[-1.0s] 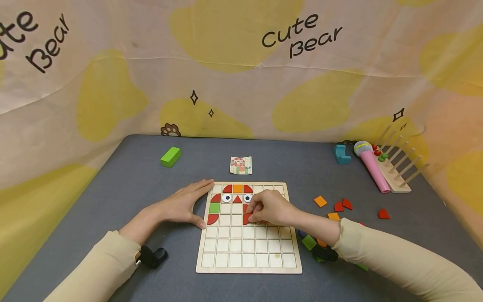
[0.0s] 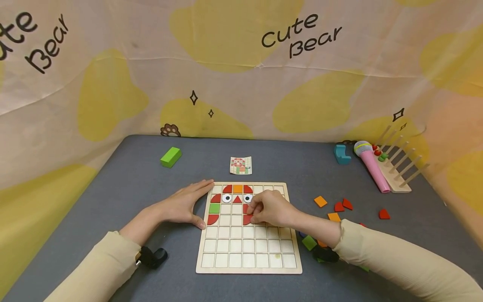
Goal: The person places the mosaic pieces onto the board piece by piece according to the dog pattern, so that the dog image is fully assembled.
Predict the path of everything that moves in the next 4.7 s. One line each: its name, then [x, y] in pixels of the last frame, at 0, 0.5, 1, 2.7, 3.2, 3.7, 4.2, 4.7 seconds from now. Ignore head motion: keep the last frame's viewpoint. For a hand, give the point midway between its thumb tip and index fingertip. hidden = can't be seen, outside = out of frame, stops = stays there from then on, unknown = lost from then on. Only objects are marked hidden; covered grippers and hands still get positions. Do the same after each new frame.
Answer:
red quarter-circle tile: [339, 206] [339, 206] [339, 206] [339, 206] [339, 206] [339, 206] [336, 202] [290, 194]
right hand: [248, 221] [249, 216] [279, 190] [326, 200] [336, 206] [339, 208] [334, 202] [287, 196]

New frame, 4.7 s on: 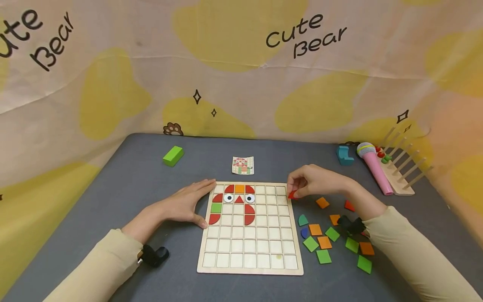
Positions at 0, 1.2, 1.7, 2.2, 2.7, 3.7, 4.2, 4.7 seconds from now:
red quarter-circle tile: [292, 195] [226, 210] stops
right hand: [289, 197] [223, 208] [224, 209] [224, 208] [233, 199] [318, 195] [346, 202] [348, 206]

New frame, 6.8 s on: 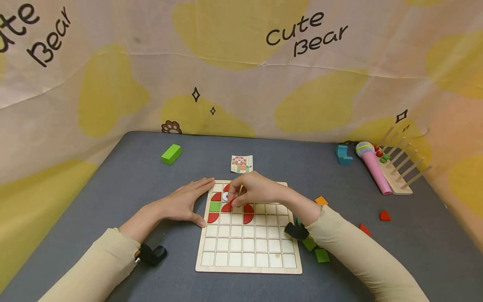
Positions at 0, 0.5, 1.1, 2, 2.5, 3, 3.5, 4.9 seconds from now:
red quarter-circle tile: [232, 201] [224, 211] [227, 219] stops
right hand: [230, 205] [220, 209] [219, 219] [221, 219] [221, 221] [241, 206] [298, 195] [322, 203]

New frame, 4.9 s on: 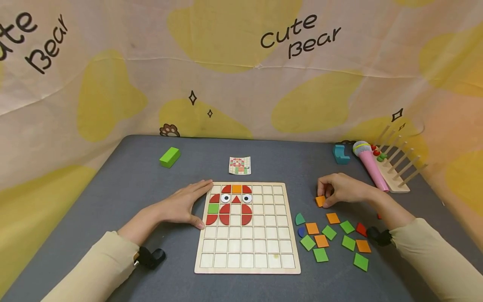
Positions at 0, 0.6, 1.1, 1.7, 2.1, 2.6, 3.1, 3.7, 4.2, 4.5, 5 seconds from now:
orange square tile: [321, 200] [304, 195] [271, 198] [238, 201] [234, 212] [236, 218] stops
right hand: [319, 203] [297, 194] [265, 196] [235, 200] [231, 209] [233, 215] [232, 217] [241, 205] [284, 205] [309, 214] [327, 231]

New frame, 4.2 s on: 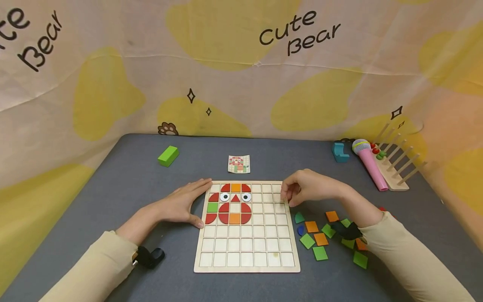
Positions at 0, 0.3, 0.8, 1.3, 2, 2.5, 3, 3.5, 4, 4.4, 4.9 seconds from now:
green square tile: [328, 231] [328, 231] [328, 231] [328, 229] [307, 217] [272, 216] [248, 219] [235, 223] [234, 230] stops
right hand: [284, 204] [308, 213] [326, 230] [327, 230] [303, 217] [268, 217] [245, 218] [234, 220] [231, 226] stops

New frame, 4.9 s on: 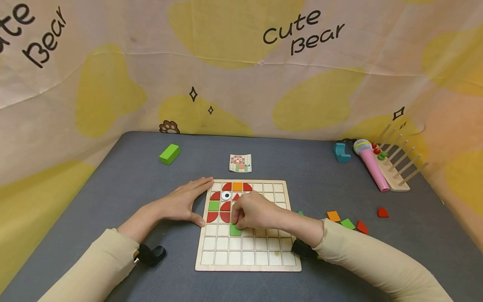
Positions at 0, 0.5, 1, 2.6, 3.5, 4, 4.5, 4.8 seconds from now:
green square tile: [348, 224] [348, 224] [348, 224] [348, 223] [317, 205] [278, 209] [248, 223] [239, 231]
right hand: [234, 227] [242, 218] [287, 208] [348, 225] [311, 205] [273, 208] [245, 220] [236, 229]

